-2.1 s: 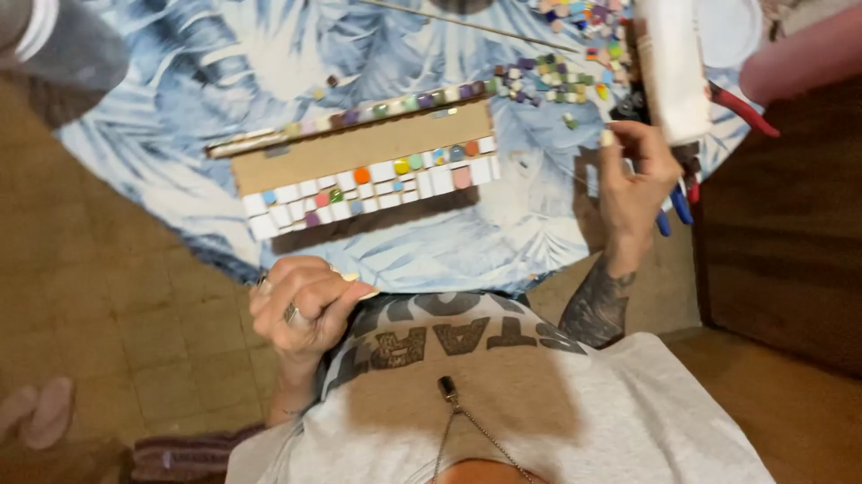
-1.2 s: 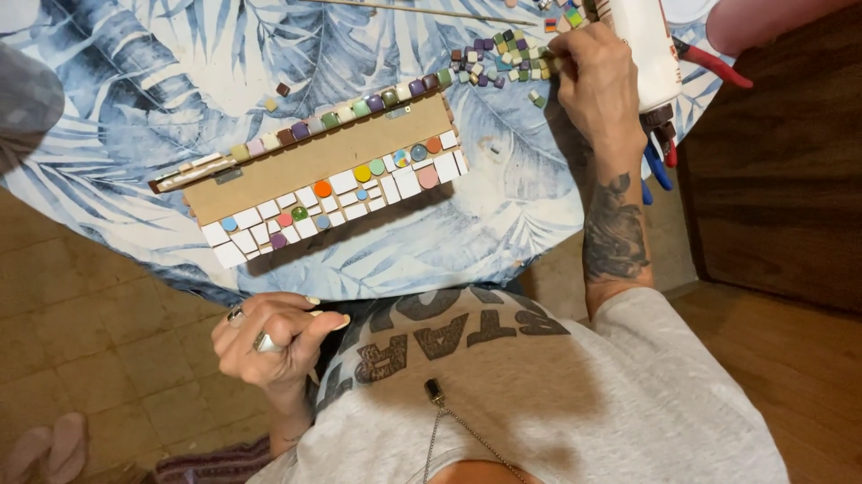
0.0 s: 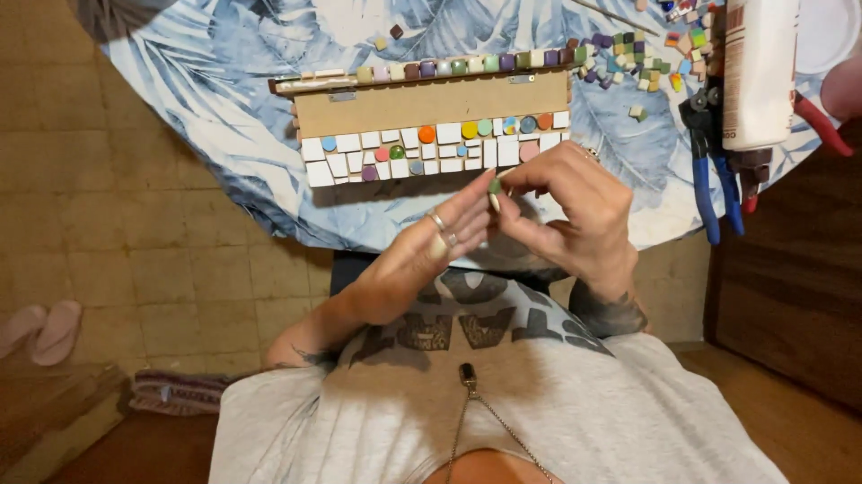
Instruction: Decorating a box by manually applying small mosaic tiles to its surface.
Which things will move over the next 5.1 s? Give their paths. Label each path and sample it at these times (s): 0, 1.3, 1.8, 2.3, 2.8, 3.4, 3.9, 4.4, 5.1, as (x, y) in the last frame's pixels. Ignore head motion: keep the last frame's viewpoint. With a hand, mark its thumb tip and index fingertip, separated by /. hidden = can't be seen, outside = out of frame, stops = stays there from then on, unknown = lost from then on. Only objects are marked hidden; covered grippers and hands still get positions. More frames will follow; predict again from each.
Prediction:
green square mosaic tile: hidden (396, 111) (327, 83) (339, 82) stops
left hand: (445, 246)/(486, 178) (283, 284)/(356, 229) (239, 258)/(303, 245) (254, 244)/(279, 219) (347, 95)/(328, 55) (352, 91)/(340, 61) (348, 88)/(342, 67) (350, 91)/(341, 70) (257, 124)/(213, 68)
right hand: (500, 185)/(508, 183) (398, 124)/(404, 95) (334, 88)/(335, 64) (341, 99)/(343, 57) (491, 65)/(505, 29) (446, 104)/(453, 60) (382, 74)/(348, 67) (361, 79)/(344, 67) (415, 61)/(392, 43)

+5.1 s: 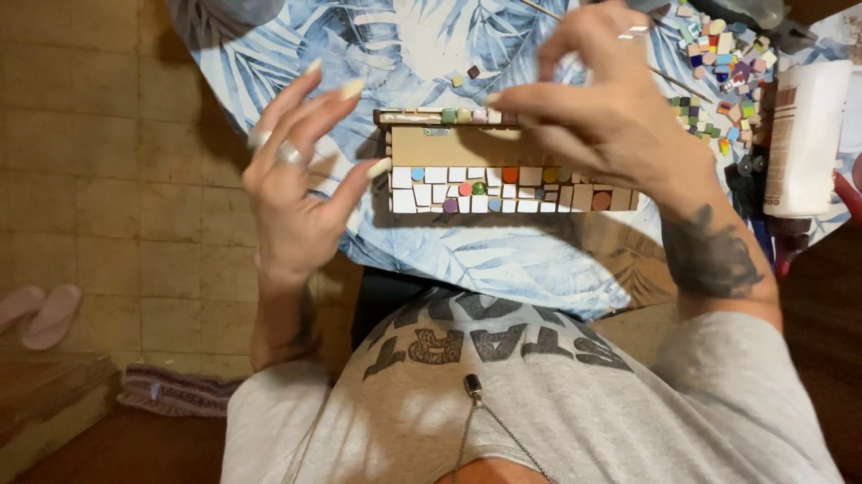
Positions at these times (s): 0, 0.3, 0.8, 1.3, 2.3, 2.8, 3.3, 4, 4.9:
yellow square mosaic tile: hidden hidden hidden hidden hidden hidden hidden (660, 238) (508, 237)
left hand: (378, 155)/(349, 100) (403, 159)/(386, 145) (443, 133)/(447, 107) (444, 128)/(444, 111) (457, 205)/(450, 203) (441, 247)/(416, 251) (466, 242)/(435, 247) (539, 285)/(536, 242) (492, 284)/(500, 232)
right hand: (524, 111)/(505, 93) (656, 115)/(631, 102) (707, 179)/(685, 163) (703, 177)/(681, 163) (798, 198)/(785, 182) (746, 184)/(738, 177) (716, 162)/(723, 152) (664, 241)/(661, 245) (511, 240)/(513, 240)

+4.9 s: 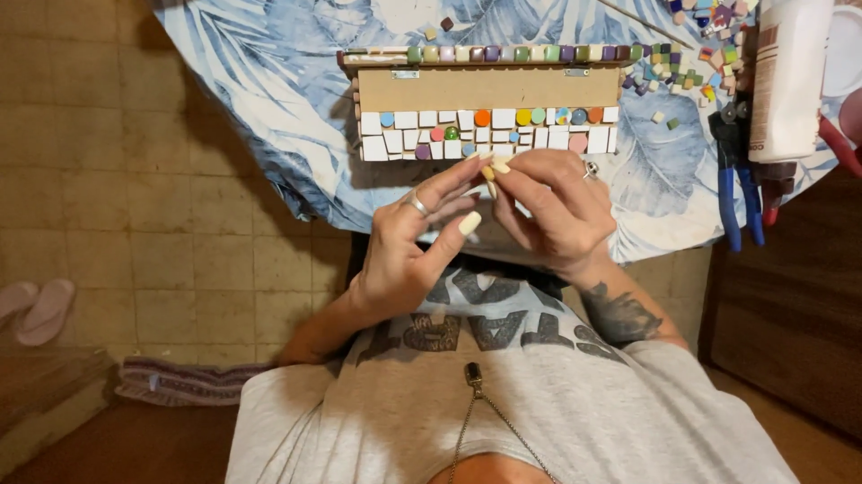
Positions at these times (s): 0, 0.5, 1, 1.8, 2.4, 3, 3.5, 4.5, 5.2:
yellow square mosaic tile: (488, 172) (486, 183) (436, 154) (381, 62) (363, 61) (347, 59) (349, 58) (349, 57) hidden
left hand: (472, 218)/(478, 163) (438, 222)/(476, 167) (418, 222)/(415, 127) (300, 197)/(307, 156) (316, 144)/(300, 86) (320, 149)/(307, 94) (322, 146)/(303, 86) (358, 68)/(350, 42) (354, 64)/(348, 46)
right hand: (491, 175)/(492, 175) (491, 181)/(499, 163) (443, 150)/(442, 144) (379, 63)/(382, 45) (334, 65)/(342, 44) (343, 66)/(343, 51) (345, 67)/(347, 52) (387, 69)/(349, 50) (372, 65)/(333, 50)

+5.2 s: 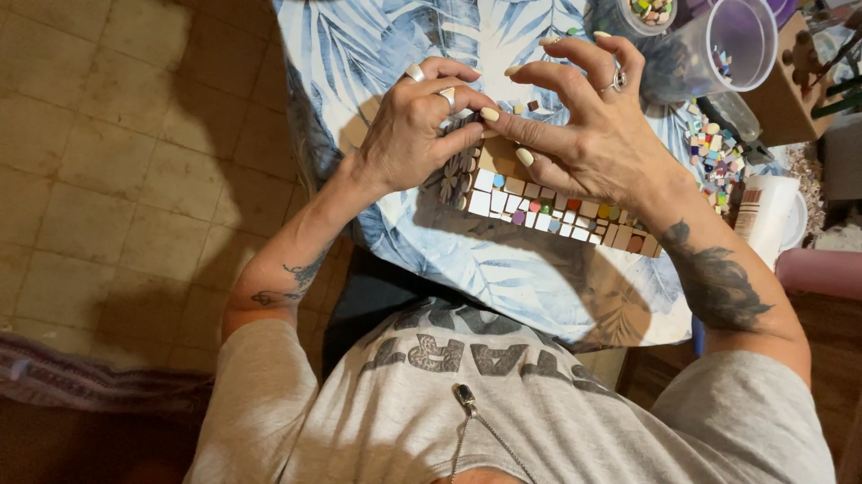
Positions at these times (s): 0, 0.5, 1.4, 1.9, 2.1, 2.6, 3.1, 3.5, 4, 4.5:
left hand: (484, 125)/(489, 110) (485, 125)/(489, 108) (489, 145)/(487, 95) (493, 134)/(497, 108) (494, 132)/(495, 111) (491, 131)/(493, 114) (493, 133)/(498, 111) (417, 136)/(419, 137) (530, 300)/(501, 268) (599, 282)/(555, 266)
right hand: (526, 140)/(491, 113) (530, 137)/(491, 114) (734, 219)/(716, 177) (777, 273)/(768, 239) (781, 278)/(780, 245) (773, 271)/(765, 242) (774, 275)/(768, 247) (766, 271)/(753, 253) (700, 264)/(714, 256) (710, 247)/(713, 234)

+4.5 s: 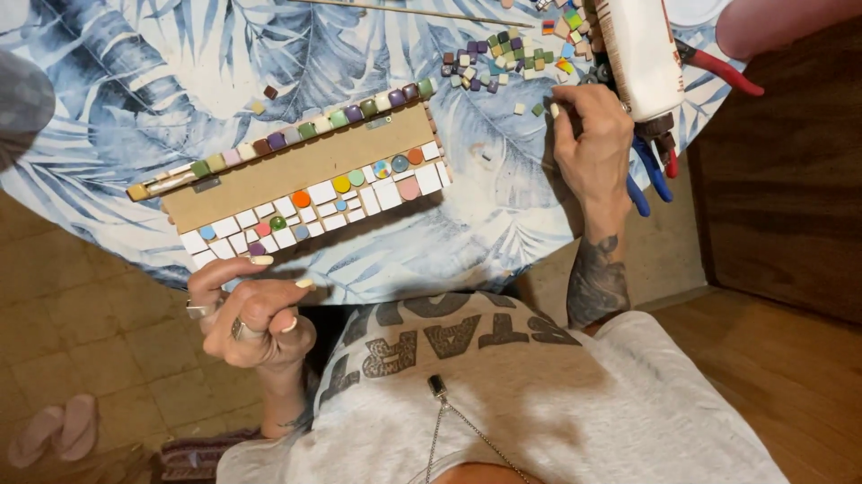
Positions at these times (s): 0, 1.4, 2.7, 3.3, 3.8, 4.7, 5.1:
left hand: (283, 318)/(300, 292) (111, 366)/(187, 330) (105, 291)/(139, 224) (103, 289)/(142, 223) (105, 286)/(147, 222) (94, 320)/(92, 225) (228, 371)/(173, 307)
right hand: (564, 109)/(556, 92) (469, 39)/(482, 32) (157, 195)/(147, 181) (157, 197)/(152, 181) (152, 197)/(145, 181) (334, 121)/(346, 113) (493, 125)/(511, 126)

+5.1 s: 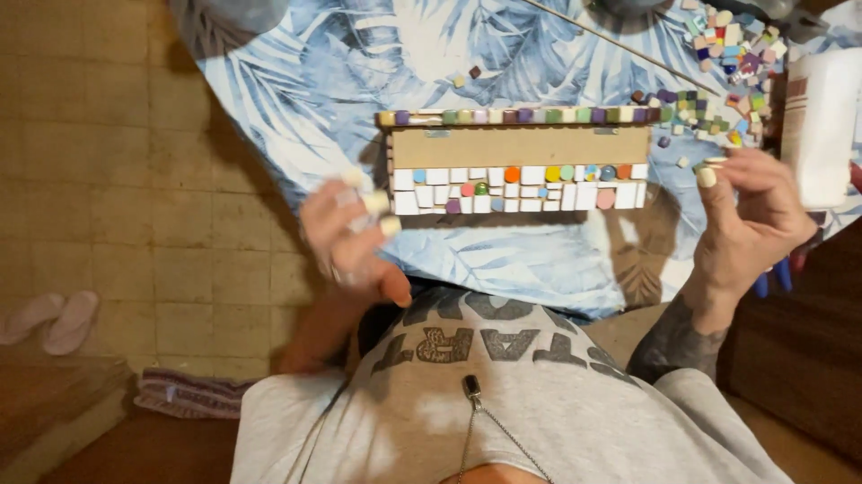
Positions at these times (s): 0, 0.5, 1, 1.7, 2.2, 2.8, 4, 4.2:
left hand: (407, 302)/(384, 224) (460, 271)/(440, 254) (465, 246)/(447, 232) (464, 241)/(448, 227) (466, 240)/(450, 227) (467, 250)/(448, 233) (464, 247)/(456, 237) (465, 247)/(457, 237)
right hand: (707, 162)/(720, 169) (716, 179)/(716, 182) (673, 110)/(681, 87) (636, 104)/(650, 85) (648, 135)/(677, 91) (681, 102)/(678, 100) (668, 132)/(682, 114) (664, 135)/(682, 116)

